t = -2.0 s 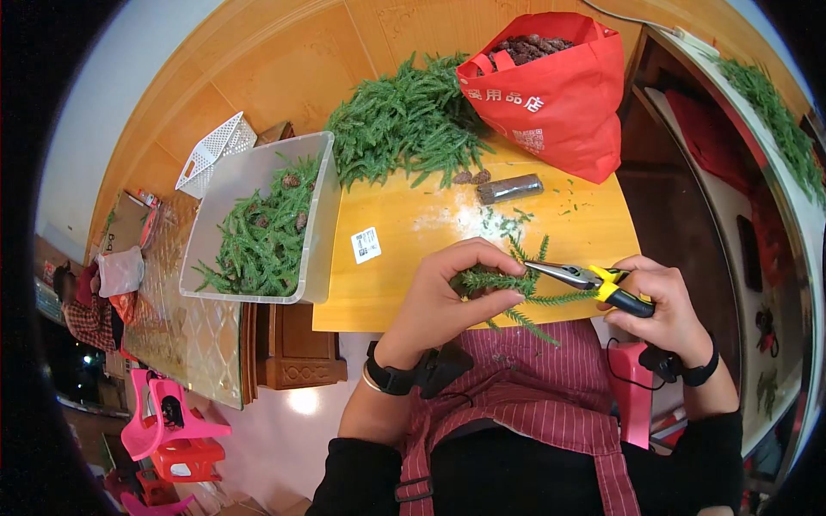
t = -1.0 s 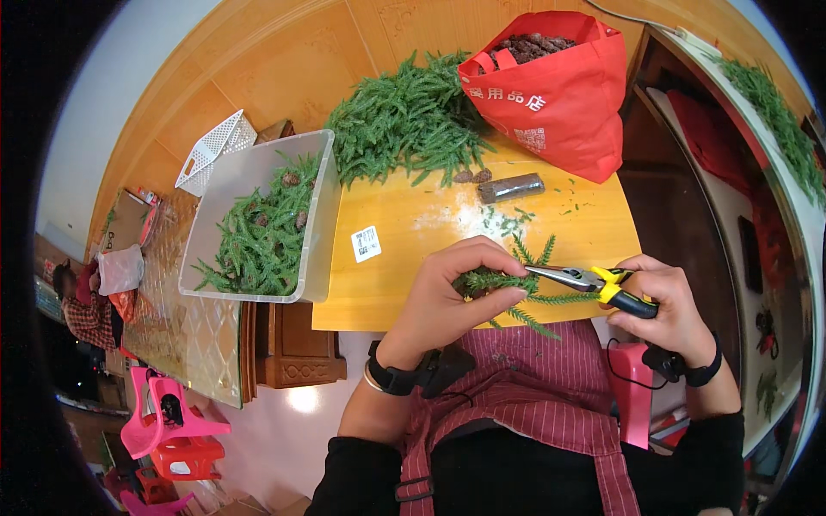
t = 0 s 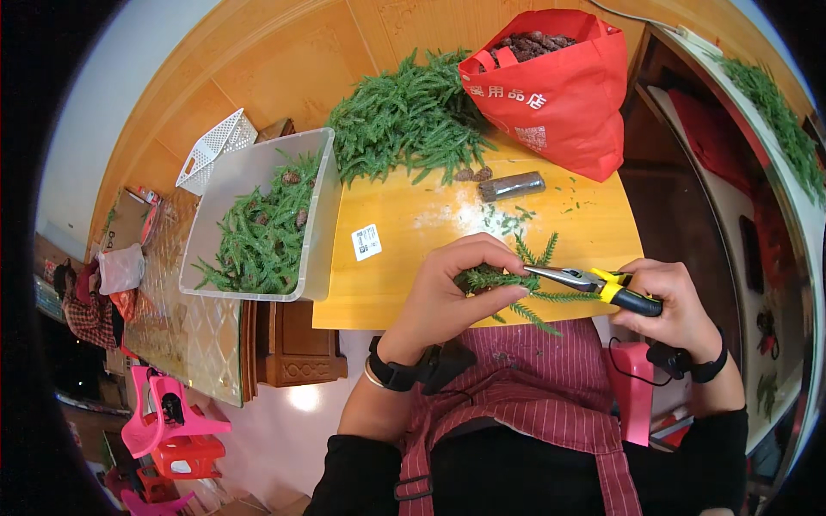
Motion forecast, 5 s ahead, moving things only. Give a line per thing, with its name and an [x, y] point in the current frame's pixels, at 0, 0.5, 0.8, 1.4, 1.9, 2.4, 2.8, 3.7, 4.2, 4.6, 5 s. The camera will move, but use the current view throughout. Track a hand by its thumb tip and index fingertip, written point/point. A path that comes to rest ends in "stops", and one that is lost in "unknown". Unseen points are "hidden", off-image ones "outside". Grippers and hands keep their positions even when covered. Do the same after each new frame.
yellow and black needle-nose pliers: [598, 283] [610, 320] [599, 307] [595, 268] [597, 274] [599, 280] [599, 275] [601, 276] [602, 282] [604, 284] [611, 292]
green artificial pine sprig: [518, 281] [534, 307] [521, 295] [513, 276] [517, 282] [522, 282] [521, 282] [518, 278] [521, 286] [529, 287] [534, 293]
left hand: [517, 297]/[518, 274] [525, 323]/[541, 303] [512, 311]/[519, 294] [517, 284]/[514, 263] [516, 292]/[518, 275] [518, 293]/[522, 277] [518, 291]/[520, 274] [525, 290]/[528, 266] [524, 300]/[529, 279] [529, 298]/[537, 282] [535, 305]/[542, 289]
right hand: [614, 321]/[638, 306] [649, 329]/[645, 337] [641, 347]/[634, 355] [615, 310]/[631, 287] [611, 308]/[635, 291] [610, 315]/[638, 295] [611, 316]/[630, 290] [617, 314]/[625, 283] [612, 318]/[630, 290] [611, 319]/[635, 292] [620, 317]/[639, 293]

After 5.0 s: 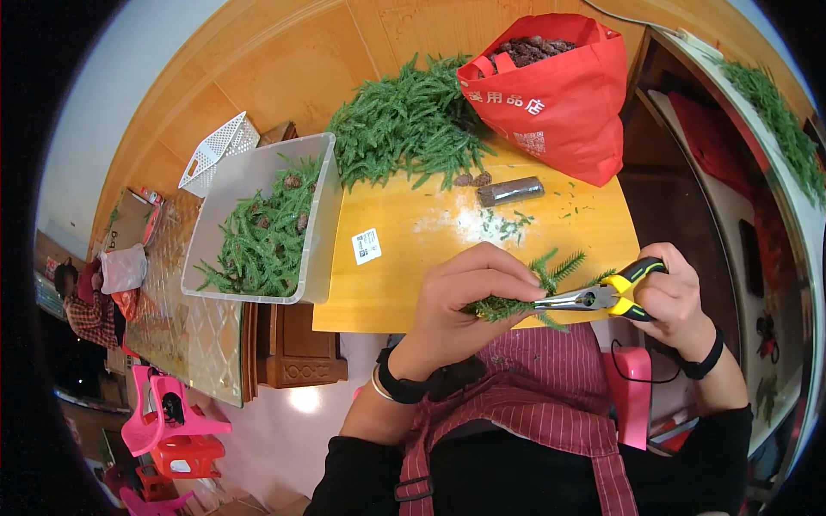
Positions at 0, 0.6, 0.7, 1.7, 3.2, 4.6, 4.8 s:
yellow and black needle-nose pliers: [607, 297] [607, 294] [605, 293] [593, 280] [574, 229] hidden [582, 202]
green artificial pine sprig: [528, 298] [527, 296] [525, 297] [507, 289] hidden hidden hidden
green artificial pine sprig: hidden hidden hidden hidden [393, 116] [516, 171] [503, 163]
left hand: [530, 310]/[536, 293] [527, 308]/[538, 288] [526, 310]/[537, 290] [505, 294]/[505, 278] [401, 121]/[383, 116] [494, 175]/[498, 151] [475, 169]/[484, 148]
right hand: [616, 322]/[635, 298] [610, 324]/[633, 299] [610, 323]/[632, 298] [607, 327]/[621, 292] [599, 268]/[604, 248] [528, 165]/[535, 110] [533, 168]/[541, 117]

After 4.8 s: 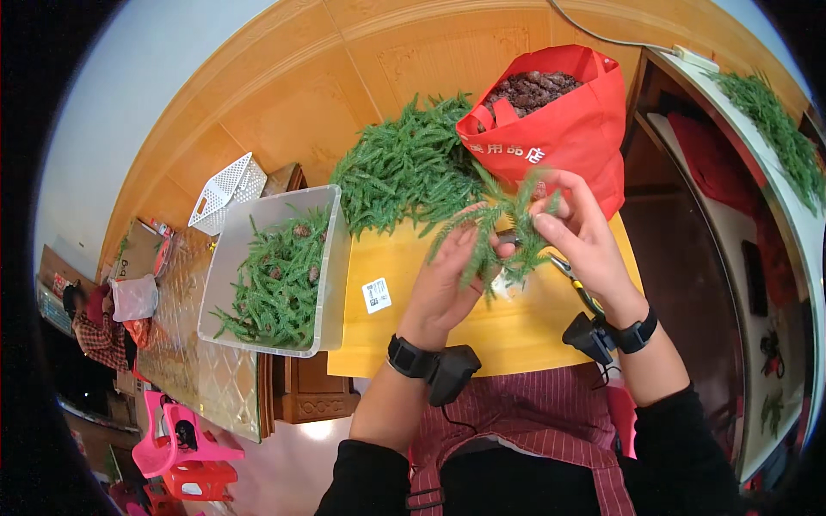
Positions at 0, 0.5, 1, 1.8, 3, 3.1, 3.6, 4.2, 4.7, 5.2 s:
green artificial pine sprig: [505, 226] [499, 232] [512, 263] [532, 243] [523, 258] [524, 258] [523, 266] [535, 275] [533, 279] [535, 288]
left hand: [477, 234]/[486, 209] [477, 230]/[474, 211] [500, 250]/[493, 226] [508, 255]/[508, 232] [513, 263]/[503, 231] [514, 264]/[506, 226] [514, 256]/[518, 224] [517, 259]/[512, 245] [508, 255]/[517, 250] [507, 271]/[524, 275]
right hand: [533, 230]/[541, 176] [537, 260]/[531, 245] [528, 265]/[532, 258] [556, 246]/[558, 228] [536, 291]/[536, 236] [538, 290]/[540, 240] [537, 298]/[536, 244] [543, 283]/[532, 238] [543, 278]/[531, 243] [544, 288]/[531, 261]

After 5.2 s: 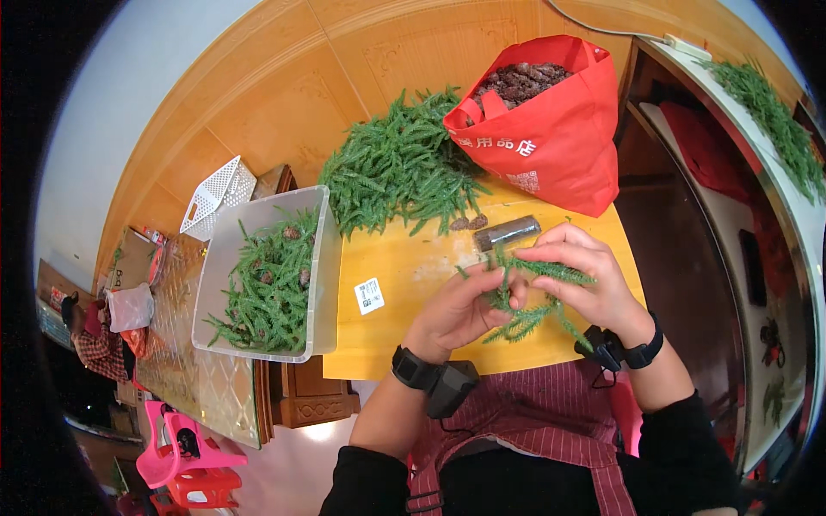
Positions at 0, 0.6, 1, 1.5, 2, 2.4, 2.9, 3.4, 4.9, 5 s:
green artificial pine sprig: [529, 286] [514, 276] [511, 276] [514, 280] [505, 295] [505, 285] [504, 286] [506, 307] [518, 274] [519, 274]
left hand: [499, 270]/[516, 273] [494, 264]/[499, 260] [496, 264]/[498, 265] [494, 262]/[498, 262] [504, 269]/[498, 276] [507, 272]/[499, 274] [504, 278]/[498, 280] [511, 289]/[506, 289] [504, 272]/[500, 261] [503, 271]/[498, 261]
right hand: [538, 286]/[523, 258] [543, 266]/[530, 251] [542, 267]/[534, 256] [538, 259]/[527, 215] [523, 276]/[518, 254] [525, 250]/[524, 246] [529, 250]/[519, 242] [528, 253]/[524, 264] [523, 259]/[514, 239] [523, 258]/[514, 238]

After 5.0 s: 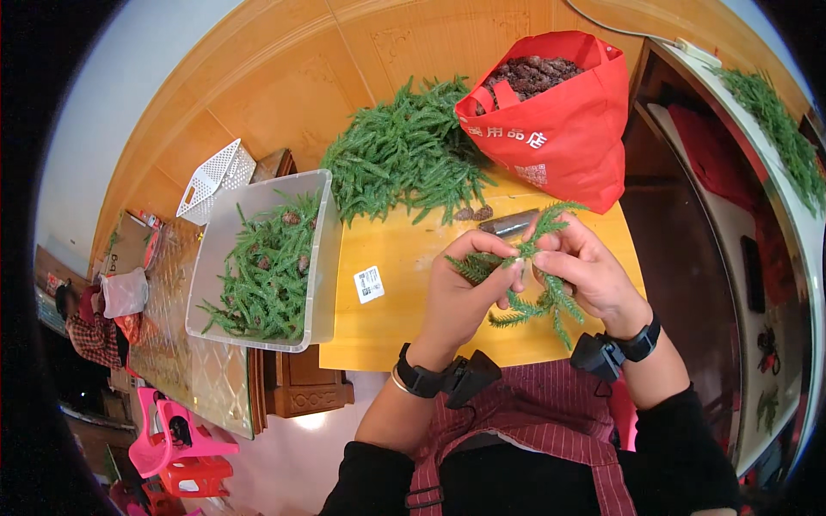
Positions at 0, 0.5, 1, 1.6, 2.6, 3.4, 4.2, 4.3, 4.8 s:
green artificial pine sprig: [530, 267] [536, 274] [533, 272] [526, 281] [523, 283] [527, 253] [517, 281] [520, 274] [533, 296]
left hand: [514, 263]/[509, 253] [522, 271]/[514, 257] [518, 253]/[515, 247] [509, 242]/[513, 243] [521, 260]/[522, 255] [513, 269]/[511, 259] [512, 255]/[513, 250] [507, 259]/[507, 253] [519, 279]/[520, 272]
right hand: [536, 251]/[527, 230] [537, 266]/[528, 244] [537, 253]/[530, 233] [549, 263]/[529, 252] [538, 268]/[559, 264] [540, 263]/[531, 244] [540, 269]/[533, 264] [538, 269]/[526, 250] [547, 294]/[533, 280]

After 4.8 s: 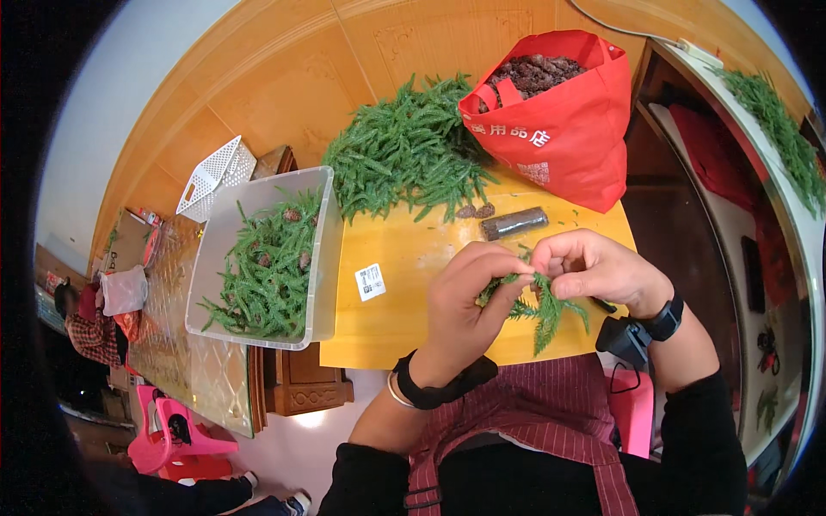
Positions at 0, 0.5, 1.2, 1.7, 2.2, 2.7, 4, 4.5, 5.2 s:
green artificial pine sprig: [536, 294] [529, 285] [521, 265] [531, 270] [529, 268] [522, 281] [537, 275] [542, 283] [547, 280]
left hand: [522, 277]/[523, 269] [519, 271]/[518, 267] [501, 265]/[500, 253] [520, 293]/[517, 281] [520, 291]/[519, 280] [507, 263]/[508, 258] [522, 270]/[526, 263] [534, 259]/[534, 255] [532, 257]/[534, 255]
right hand: [550, 292]/[536, 278] [537, 294]/[552, 277] [535, 269]/[544, 255] [540, 290]/[532, 278] [535, 290]/[533, 268] [533, 275]/[533, 259] [539, 282]/[548, 262] [553, 277]/[562, 265] [558, 269]/[562, 254]

